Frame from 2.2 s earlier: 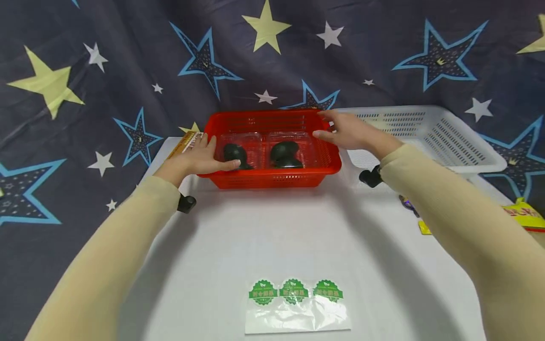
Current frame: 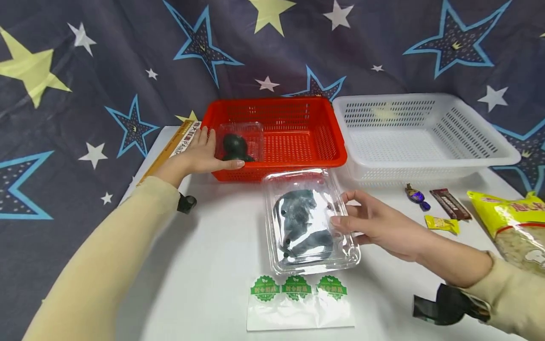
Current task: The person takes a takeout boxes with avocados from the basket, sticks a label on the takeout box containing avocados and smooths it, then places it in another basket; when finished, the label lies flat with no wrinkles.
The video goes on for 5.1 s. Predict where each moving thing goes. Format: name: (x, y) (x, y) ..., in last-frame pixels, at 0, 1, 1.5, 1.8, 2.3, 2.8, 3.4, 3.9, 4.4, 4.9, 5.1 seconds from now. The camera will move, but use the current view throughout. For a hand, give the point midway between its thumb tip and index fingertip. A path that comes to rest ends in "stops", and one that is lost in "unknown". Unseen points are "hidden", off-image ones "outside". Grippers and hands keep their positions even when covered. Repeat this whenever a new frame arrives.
clear takeout box with avocados: (308, 221) (312, 214) (312, 214) (312, 214) (314, 216) (315, 213) (316, 215) (308, 208) stops
right hand: (345, 213) (345, 212) (346, 189) (334, 177) (341, 186) (358, 211) (359, 205) (351, 198) (315, 248) (268, 287) (268, 290)

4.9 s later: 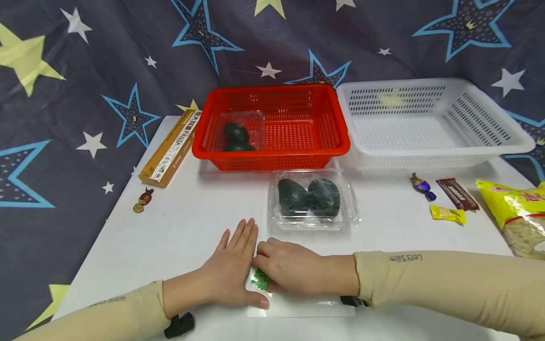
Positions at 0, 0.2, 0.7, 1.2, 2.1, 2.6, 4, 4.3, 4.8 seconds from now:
round green label: (261, 279) (260, 279) (260, 283) (265, 282) (312, 185) (309, 190) (305, 192) stops
right hand: (269, 279) (268, 281) (269, 284) (272, 280) (313, 181) (310, 188) (320, 211) (310, 219) (309, 224)

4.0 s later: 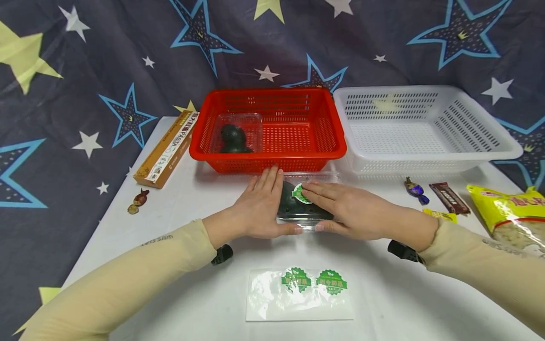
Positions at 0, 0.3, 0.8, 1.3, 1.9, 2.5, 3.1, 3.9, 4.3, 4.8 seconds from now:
right hand: (317, 212) (307, 221) (306, 226) unknown

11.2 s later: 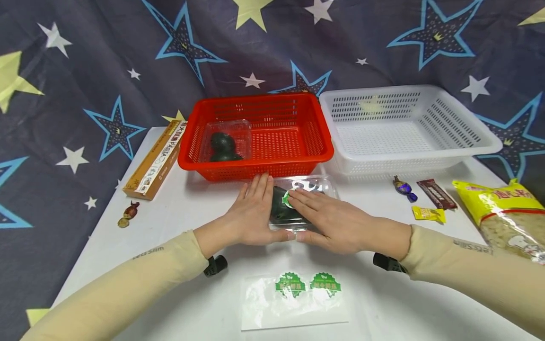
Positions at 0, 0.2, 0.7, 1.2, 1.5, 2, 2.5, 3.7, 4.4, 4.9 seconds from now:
clear takeout box with avocados: (300, 204) (300, 203) (300, 204) (301, 205) (301, 206) (299, 219) (300, 216) (305, 212) (319, 217) (353, 215)
round green label: (289, 199) (289, 199) (289, 199) (289, 199) (289, 199) (302, 214) (300, 210) (302, 206) (318, 209) (349, 208)

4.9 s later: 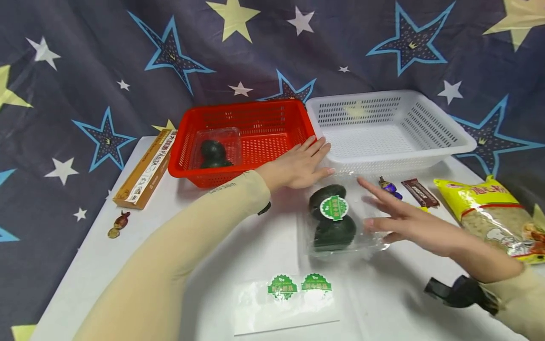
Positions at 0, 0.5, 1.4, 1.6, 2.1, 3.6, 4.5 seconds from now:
clear takeout box with avocados: (339, 214) (420, 124) (351, 138) (349, 140) stops
round green label: (334, 207) (417, 114) (349, 135) stops
right hand: (375, 198) (460, 99) (376, 127) (373, 133) (367, 137) (277, 146) (224, 131)

